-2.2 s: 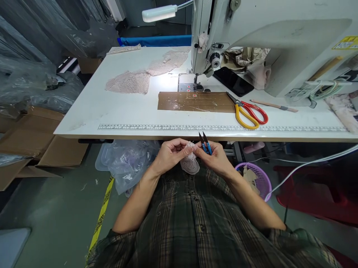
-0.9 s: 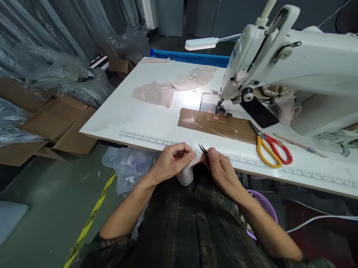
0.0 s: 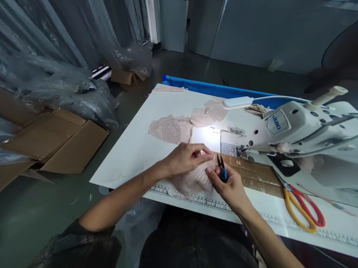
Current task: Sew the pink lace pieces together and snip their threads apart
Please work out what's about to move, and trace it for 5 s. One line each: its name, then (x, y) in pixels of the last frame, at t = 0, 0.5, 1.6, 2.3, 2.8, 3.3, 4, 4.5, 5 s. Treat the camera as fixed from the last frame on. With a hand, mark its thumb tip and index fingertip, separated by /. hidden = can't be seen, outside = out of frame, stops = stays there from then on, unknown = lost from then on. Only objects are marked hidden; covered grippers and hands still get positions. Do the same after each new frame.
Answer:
blue thread snips: (222, 170) (254, 173) outside (218, 232) (210, 215) (217, 213) (217, 208) (212, 209) (219, 212)
pink lace piece: (193, 179) (219, 183) outside (194, 223) (193, 218) hidden hidden hidden hidden
pink lace piece: (171, 129) (180, 139) (201, 182) (201, 170) stops
left hand: (210, 160)/(208, 159) (197, 161)/(193, 164) (226, 216)/(212, 201) (196, 194)/(198, 199) (176, 189)/(170, 187) (204, 234)/(201, 219) (198, 206)/(192, 203) (204, 215)/(194, 196) (207, 219)/(199, 201)
right hand: (208, 169)/(219, 177) (250, 172)/(242, 169) outside (208, 232)/(212, 235) (202, 215)/(204, 218) (209, 210)/(207, 214) (209, 204)/(204, 204) (204, 213)/(206, 209) (217, 201)/(216, 205)

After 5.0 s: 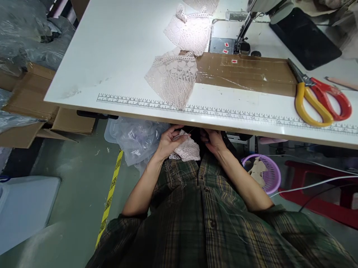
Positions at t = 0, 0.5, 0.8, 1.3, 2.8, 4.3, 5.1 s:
blue thread snips: (204, 134) (196, 140) (195, 138) (197, 138) (220, 142) (194, 148) (202, 147)
pink lace piece: (173, 78) (173, 78) (173, 78) (173, 78) (177, 76) (181, 156) (184, 148)
left hand: (188, 138)/(184, 128) (191, 138)/(186, 129) (192, 139)/(188, 129) (192, 138)/(188, 129) (184, 102)/(183, 99) (190, 156)/(189, 155) (186, 136)/(184, 132)
right hand: (201, 123)/(203, 130) (197, 137)/(194, 148) (197, 136)/(193, 146) (197, 135)/(194, 142) (205, 141)/(201, 145) (194, 149)/(194, 159) (194, 148)/(200, 147)

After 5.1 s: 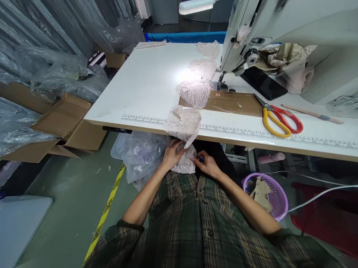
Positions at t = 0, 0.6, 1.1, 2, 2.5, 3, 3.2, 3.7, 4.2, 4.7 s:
blue thread snips: (200, 158) (211, 147) (203, 176) (193, 158) (201, 160) (215, 149) (214, 147) (205, 183) (196, 160) (194, 158)
pink lace piece: (183, 124) (190, 145) (183, 176) (184, 166) (185, 162) (190, 166) hidden hidden hidden hidden
pink lace piece: (194, 93) (194, 93) (194, 93) (194, 93) (194, 93) (188, 126) (187, 144) (187, 183) (190, 170) (187, 167)
left hand: (186, 148)/(184, 145) (204, 175)/(196, 178) (192, 166)/(196, 165) (192, 160)/(189, 164) (187, 152)/(186, 145) (199, 151)/(196, 154) (197, 166)/(194, 169) (190, 166)/(198, 156) (193, 164)/(191, 162) (192, 161)/(190, 162)
right hand: (193, 159)/(198, 159) (198, 147)/(200, 147) (194, 180)/(191, 182) (194, 158)/(198, 169) (191, 163)/(197, 160) (202, 147)/(199, 148) (200, 146)/(198, 148) (192, 187)/(194, 194) (201, 159)/(200, 170) (196, 158)/(197, 167)

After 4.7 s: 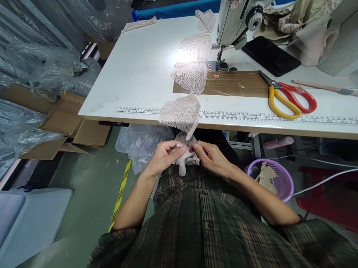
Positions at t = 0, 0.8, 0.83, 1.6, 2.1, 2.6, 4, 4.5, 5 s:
blue thread snips: (192, 148) (205, 148) (207, 147) (209, 139) (212, 140) (196, 150) (217, 143) (236, 173) (249, 135)
pink lace piece: (181, 114) (181, 114) (181, 114) (188, 146) (186, 150) (183, 152) (196, 149) (217, 171) (206, 152)
left hand: (189, 151)/(188, 152) (193, 144)/(186, 138) (194, 144)/(186, 139) (181, 159)/(185, 156) (160, 160)/(162, 161) (173, 171)/(177, 171) (160, 139)/(162, 138) (216, 151)/(216, 145) (199, 130)/(205, 127)
right hand: (193, 147)/(195, 157) (196, 150)/(202, 150) (198, 149)/(203, 149) (199, 137)/(200, 144) (200, 135)/(202, 143) (183, 148)/(184, 155) (201, 141)/(209, 156) (218, 188)/(224, 184) (238, 135)/(222, 137)

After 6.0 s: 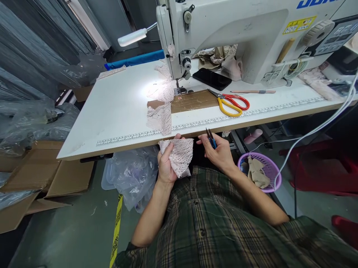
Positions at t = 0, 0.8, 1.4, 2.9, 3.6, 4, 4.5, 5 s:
blue thread snips: (211, 139) (232, 138) (198, 169) (184, 165) (191, 186) (181, 157) (170, 155) (178, 159)
pink lace piece: (179, 156) (178, 157) (177, 166) (171, 170) hidden hidden hidden hidden
pink lace piece: (159, 118) (159, 118) (159, 118) (159, 118) (159, 173) (168, 174) stops
left hand: (174, 143)/(177, 137) (175, 144)/(178, 140) (177, 156)/(176, 152) (172, 159)/(173, 158) (128, 162)/(169, 153) (172, 164)/(173, 161) (167, 160)/(171, 162) (170, 160)/(173, 163)
right hand: (200, 139)/(199, 143) (215, 138)/(216, 140) (187, 182)/(193, 182) (175, 172)/(183, 168) (177, 198)/(180, 202) (180, 155)/(179, 165) (169, 153)/(174, 163) (170, 166)/(177, 167)

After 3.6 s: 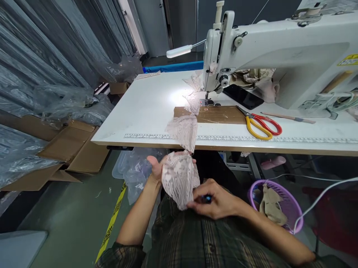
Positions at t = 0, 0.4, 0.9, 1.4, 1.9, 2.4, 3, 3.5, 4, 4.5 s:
blue thread snips: (206, 199) (199, 166) (189, 162) (196, 167) (194, 167) (200, 172) (209, 156) (202, 184) (191, 173) (188, 168)
pink lace piece: (183, 131) (183, 131) (183, 131) (183, 131) (183, 131) (183, 131) (185, 154) (184, 195) (183, 181) (182, 180)
left hand: (153, 160)/(187, 159) (190, 172)/(189, 168) (186, 167)/(188, 168) (189, 167)/(189, 170) (191, 168)/(191, 171) (188, 165)/(188, 163) (201, 176)/(195, 181) (186, 179)/(193, 173) (189, 176)/(189, 175) (185, 173)/(185, 175)
right hand: (191, 208)/(192, 213) (200, 165)/(195, 174) (189, 159)/(190, 171) (188, 173)/(193, 175) (194, 164)/(197, 176) (190, 177)/(198, 175) (196, 156)/(195, 155) (189, 189)/(190, 191) (192, 170)/(197, 180) (188, 167)/(191, 177)

